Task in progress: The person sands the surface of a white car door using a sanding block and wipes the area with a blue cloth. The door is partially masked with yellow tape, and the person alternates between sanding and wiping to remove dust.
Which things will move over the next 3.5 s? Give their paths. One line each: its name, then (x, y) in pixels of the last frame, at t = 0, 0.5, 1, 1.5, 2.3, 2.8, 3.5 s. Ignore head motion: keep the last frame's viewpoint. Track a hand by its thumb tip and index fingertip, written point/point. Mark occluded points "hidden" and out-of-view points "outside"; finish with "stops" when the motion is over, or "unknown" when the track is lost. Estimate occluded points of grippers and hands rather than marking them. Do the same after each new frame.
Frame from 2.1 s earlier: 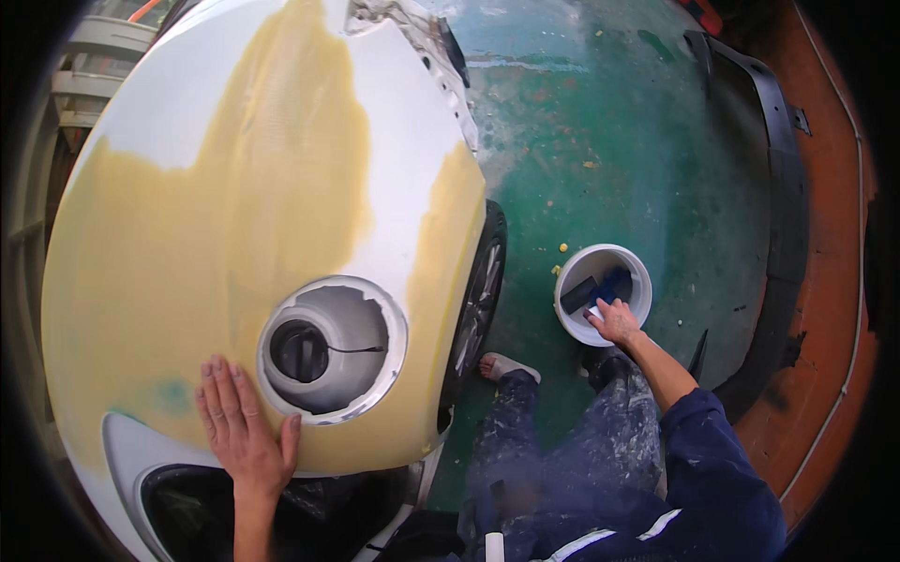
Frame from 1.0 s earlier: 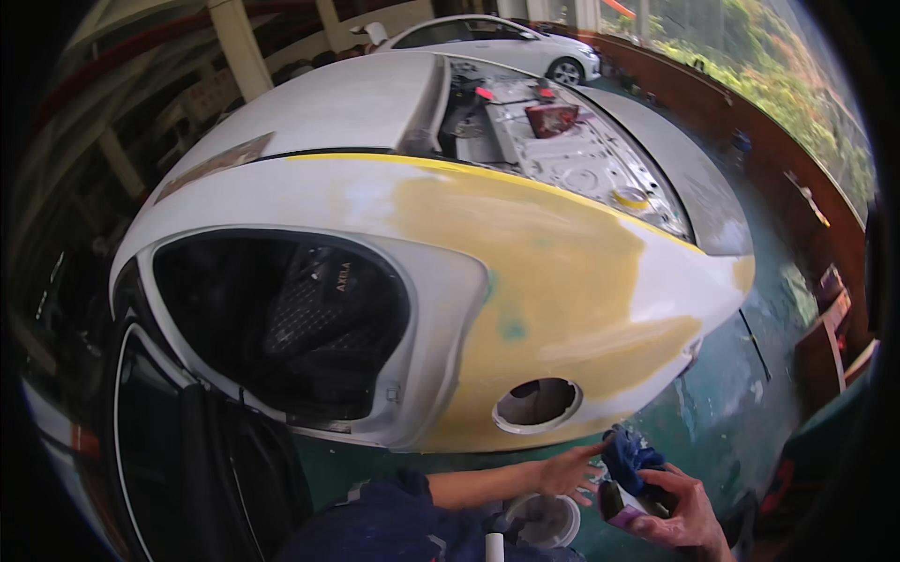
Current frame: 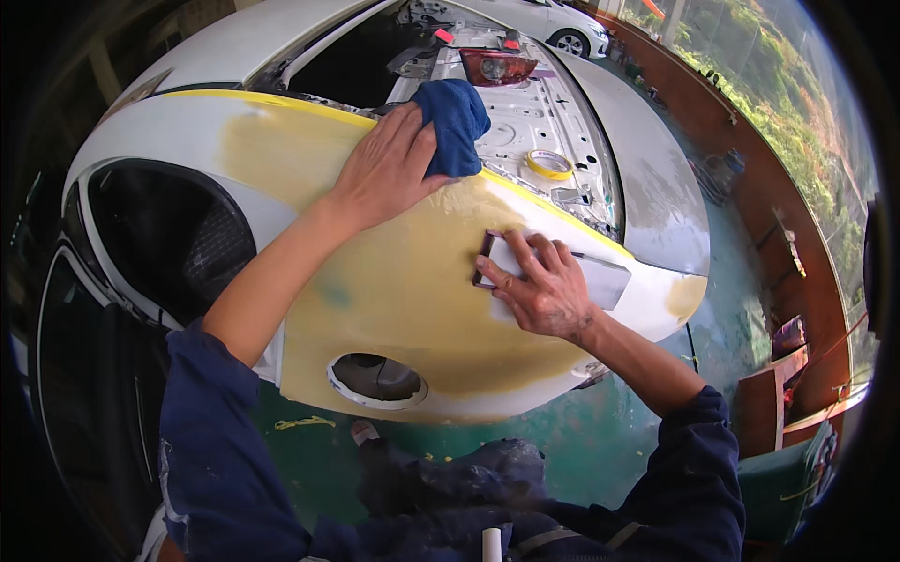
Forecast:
blue cloth: (450, 124) (554, 85) (528, 146) (470, 180) (367, 142) (379, 153) (373, 153)
white and black sanding block: (551, 274) (533, 272) (522, 273) (553, 292) (527, 232) (534, 252) (538, 289)
purple sandpaper sheet: (485, 260) (470, 264) (456, 269) (504, 281) (480, 208) (490, 239) (494, 281)
left hand: (442, 185)/(433, 124) (524, 111)/(565, 74) (505, 168)/(530, 162) (463, 190)/(475, 163) (348, 101)/(335, 71) (357, 145)/(335, 92) (380, 294)/(344, 245)
right hand: (503, 295)/(481, 263) (491, 297)/(466, 270) (483, 288)/(452, 265) (522, 310)/(499, 284) (501, 247)/(476, 213) (510, 274)/(483, 244) (515, 310)/(487, 288)

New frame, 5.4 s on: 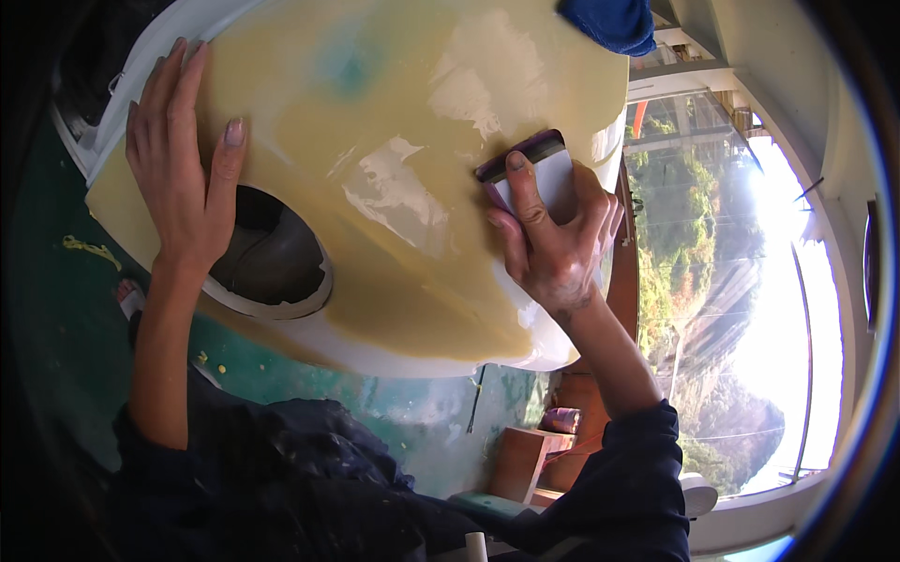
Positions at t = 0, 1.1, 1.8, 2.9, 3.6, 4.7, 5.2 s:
white and black sanding block: (541, 190) (565, 187) (566, 189) (497, 472) (469, 514) (522, 508) (570, 465)
purple sandpaper sheet: (517, 155) (541, 150) (538, 150) (513, 466) (514, 432) (568, 448) (583, 451)
left hand: (232, 124)/(206, 51) (354, 217)/(340, 127) (388, 282)/(381, 199) (515, 441)/(504, 450) (521, 421)/(517, 421) (569, 445)/(567, 443) (586, 448)/(582, 447)
right hand: (495, 228)/(510, 179) (514, 222)/(538, 173) (515, 214)/(550, 171) (503, 476)/(515, 466) (491, 502)/(477, 498) (532, 503)/(523, 499) (576, 458)/(572, 455)

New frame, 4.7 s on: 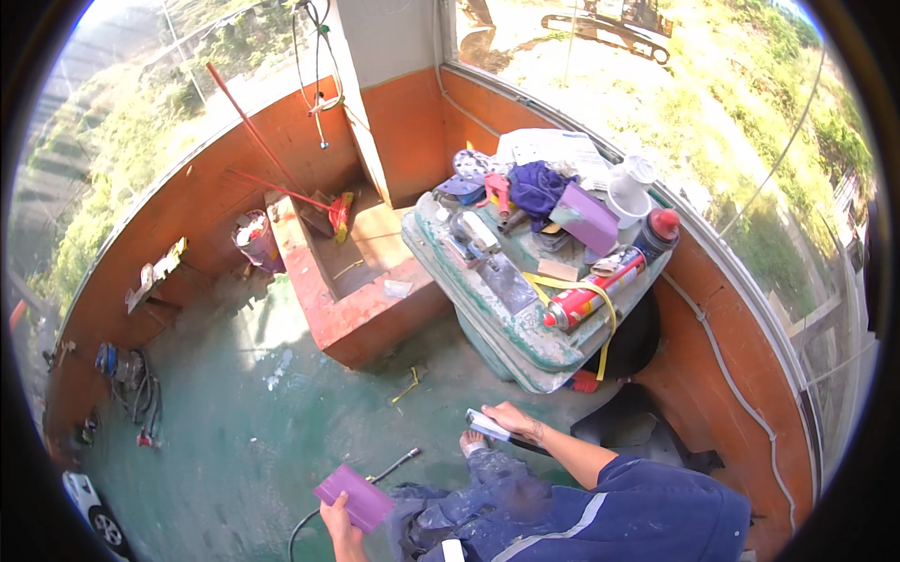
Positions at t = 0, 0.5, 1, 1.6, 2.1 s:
white and black sanding block: (506, 431) (343, 394) (305, 295) (228, 289) (198, 388)
purple sandpaper sheet: (354, 499) (291, 380) (275, 282) (235, 213) hidden
left hand: (344, 493)/(337, 483) (280, 378)/(283, 372) (245, 415)/(245, 420) (243, 439)/(255, 452) (179, 396)/(189, 404)
right hand: (479, 409)/(483, 426) (316, 383)/(319, 389) (285, 284)/(288, 290) (215, 291)/(224, 290) (193, 393)/(200, 399)

